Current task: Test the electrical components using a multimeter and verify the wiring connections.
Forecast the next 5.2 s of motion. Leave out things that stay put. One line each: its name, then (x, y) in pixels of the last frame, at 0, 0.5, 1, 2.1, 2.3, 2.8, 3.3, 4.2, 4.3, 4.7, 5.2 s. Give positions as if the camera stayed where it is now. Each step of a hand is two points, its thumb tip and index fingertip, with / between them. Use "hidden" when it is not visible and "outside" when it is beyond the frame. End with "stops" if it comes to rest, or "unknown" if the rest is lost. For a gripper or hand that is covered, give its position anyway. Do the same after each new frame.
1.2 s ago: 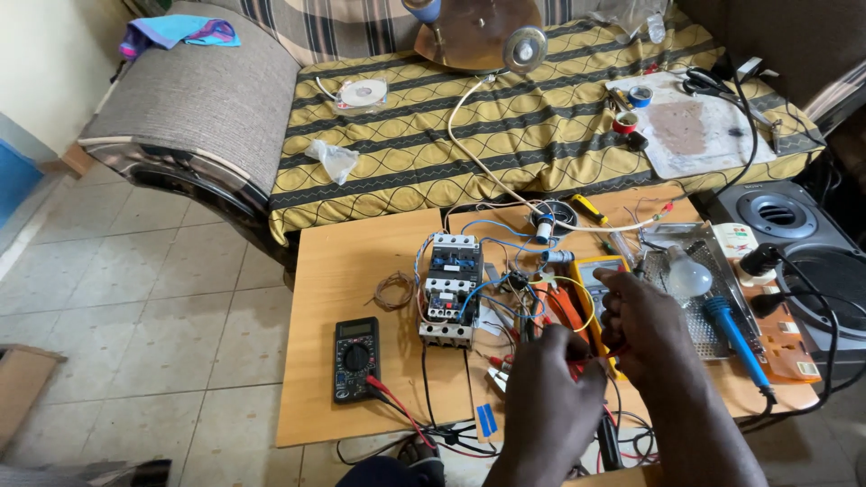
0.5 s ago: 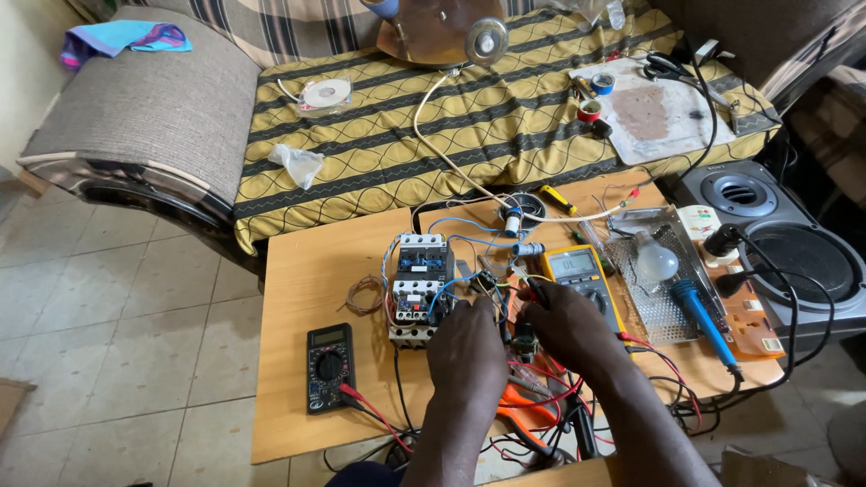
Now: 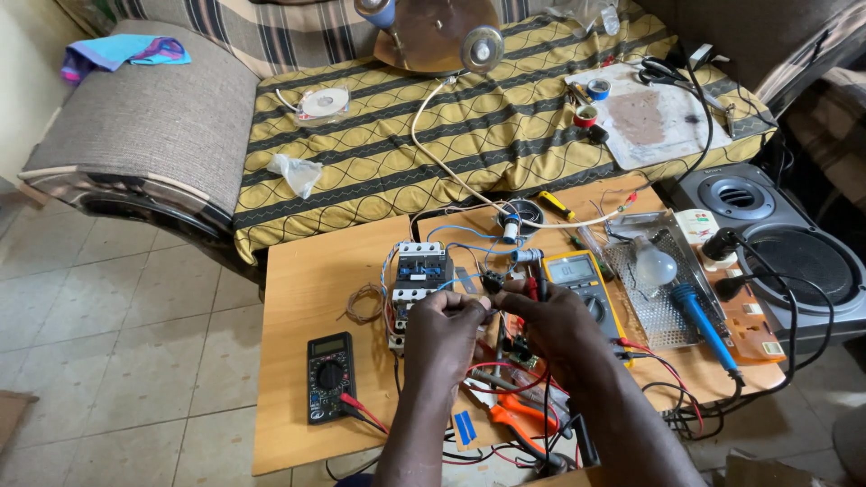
small metal switch component with yellow and blue wires: (491, 283) (469, 261) (465, 257) (506, 286) (515, 286) (529, 295) stops
red and black multimeter probes: (536, 284) (524, 296) (560, 283) (525, 313) (532, 315) (548, 321) (558, 324) (554, 323) (556, 324) (549, 327) (549, 328)
black power plug with cord: (728, 288) (728, 288) (728, 288) (728, 288) (728, 288) (753, 280) (759, 278) (756, 276) (755, 276) (754, 275) (742, 278)
left hand: (483, 302)/(478, 305) (441, 279)/(457, 273) (469, 264)/(474, 258) (507, 242)/(529, 276) (512, 248)/(539, 273) (522, 253)/(552, 291) (531, 258)/(516, 313) (529, 261)/(544, 278) (529, 261)/(524, 309) (527, 264)/(540, 281) (529, 265)/(535, 293)
right hand: (494, 293)/(501, 291) (481, 313)/(483, 306) (521, 286)/(514, 310) (629, 229)/(629, 248) (743, 288)/(743, 281) (742, 287)/(740, 285) (749, 283)/(757, 289) (756, 256)/(760, 279) (740, 259)/(742, 278) (733, 265)/(730, 284) (758, 273)/(750, 282)

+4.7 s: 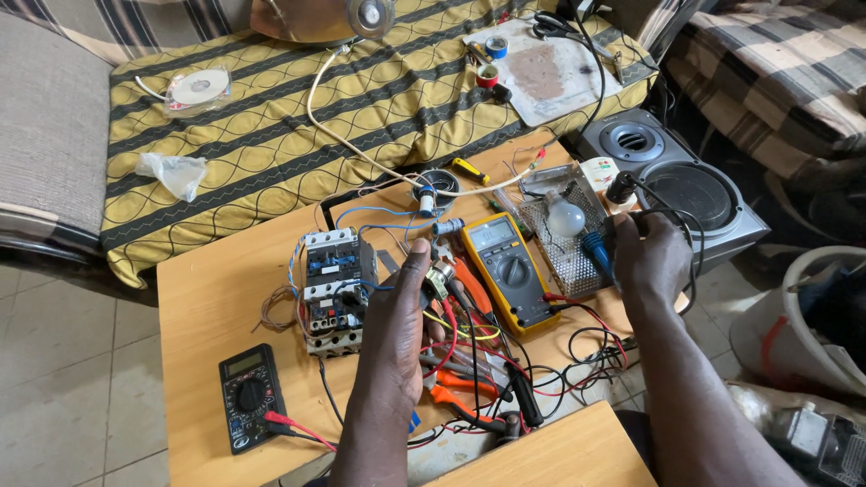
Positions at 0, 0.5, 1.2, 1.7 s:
small metal switch component with yellow and blue wires: (438, 280) (436, 281) (426, 278) (419, 282)
red and black multimeter probes: (455, 307) (453, 309) (443, 307) (436, 308)
left hand: (420, 248)/(442, 261) (420, 249)/(439, 274) (406, 244)/(430, 254) (397, 246)/(426, 254)
right hand: (622, 214)/(622, 232) (642, 218)/(638, 227) (652, 222)/(648, 239) (631, 225)/(621, 237)

